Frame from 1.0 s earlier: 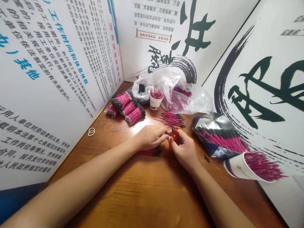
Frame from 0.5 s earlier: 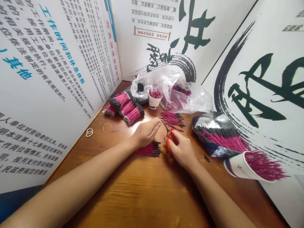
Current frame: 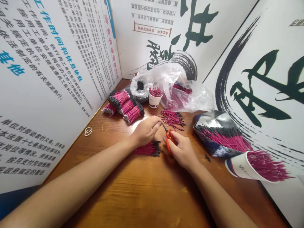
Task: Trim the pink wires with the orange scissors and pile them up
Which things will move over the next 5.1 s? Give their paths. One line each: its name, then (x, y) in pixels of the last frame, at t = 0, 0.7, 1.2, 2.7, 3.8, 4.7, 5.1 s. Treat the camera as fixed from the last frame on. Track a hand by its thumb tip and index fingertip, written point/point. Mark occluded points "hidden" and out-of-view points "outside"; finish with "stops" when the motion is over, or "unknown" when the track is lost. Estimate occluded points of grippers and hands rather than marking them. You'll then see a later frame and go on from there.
left hand: (160, 123)/(161, 128) (160, 123)/(159, 128) (158, 125)/(156, 133) (159, 125)/(156, 132) (160, 124)/(158, 130) stops

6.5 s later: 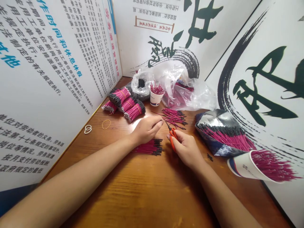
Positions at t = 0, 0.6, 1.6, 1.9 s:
right hand: (169, 137)/(172, 145) (168, 138)/(173, 145) (170, 137)/(174, 145) (175, 141)/(177, 144)

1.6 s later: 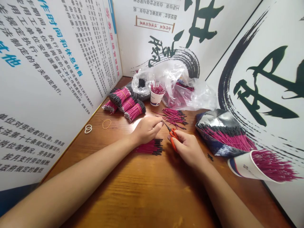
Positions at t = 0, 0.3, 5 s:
orange-handled scissors: (172, 135) (175, 136) (182, 142)
right hand: (170, 137)/(175, 145) (176, 141)/(178, 144) unknown

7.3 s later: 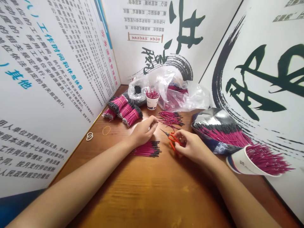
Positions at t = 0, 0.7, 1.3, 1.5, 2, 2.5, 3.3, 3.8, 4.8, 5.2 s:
orange-handled scissors: (172, 140) (168, 137) (169, 136) (169, 136) (170, 136) (171, 136) (170, 137) (171, 136) (179, 133) (182, 132)
left hand: (157, 124)/(157, 125) (157, 124)/(158, 125) (157, 125)/(158, 126) (157, 124)/(158, 126) (157, 125)/(157, 126) (157, 127)/(158, 127) (157, 126)/(155, 128) (157, 127)/(155, 128) (158, 135)/(156, 138) (158, 136)/(156, 138)
right hand: (175, 144)/(174, 140) (167, 140)/(167, 139) (167, 139)/(167, 137) (167, 139)/(168, 137) (168, 139)/(169, 138) (169, 139)/(170, 138) (168, 141)/(168, 139) (171, 139)/(171, 137) (180, 136)/(181, 136) (182, 134)/(183, 133)

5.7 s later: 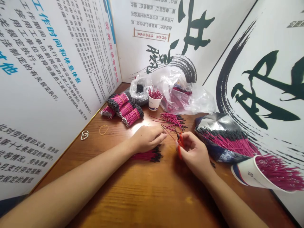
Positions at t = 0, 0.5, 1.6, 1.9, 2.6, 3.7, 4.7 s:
pink wire with black tip: (169, 133) (164, 127) stops
left hand: (165, 135)/(164, 137) (159, 126)/(159, 134) (163, 127)/(164, 128) stops
right hand: (176, 145)/(179, 142) (170, 145)/(174, 145) stops

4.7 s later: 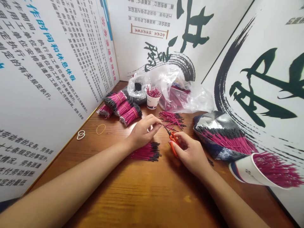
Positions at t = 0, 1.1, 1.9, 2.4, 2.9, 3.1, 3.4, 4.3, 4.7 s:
orange-handled scissors: (172, 139) (171, 139) (171, 140) (172, 139) (181, 135) (180, 136) (177, 137) (171, 141) (171, 141)
right hand: (170, 142)/(171, 142) (169, 142)/(170, 143) (169, 143)/(170, 144) (169, 142)/(171, 142) (178, 135)/(178, 136) (176, 136)/(176, 137) (173, 139)/(173, 140) (168, 144)/(169, 145) (169, 144)/(169, 145)

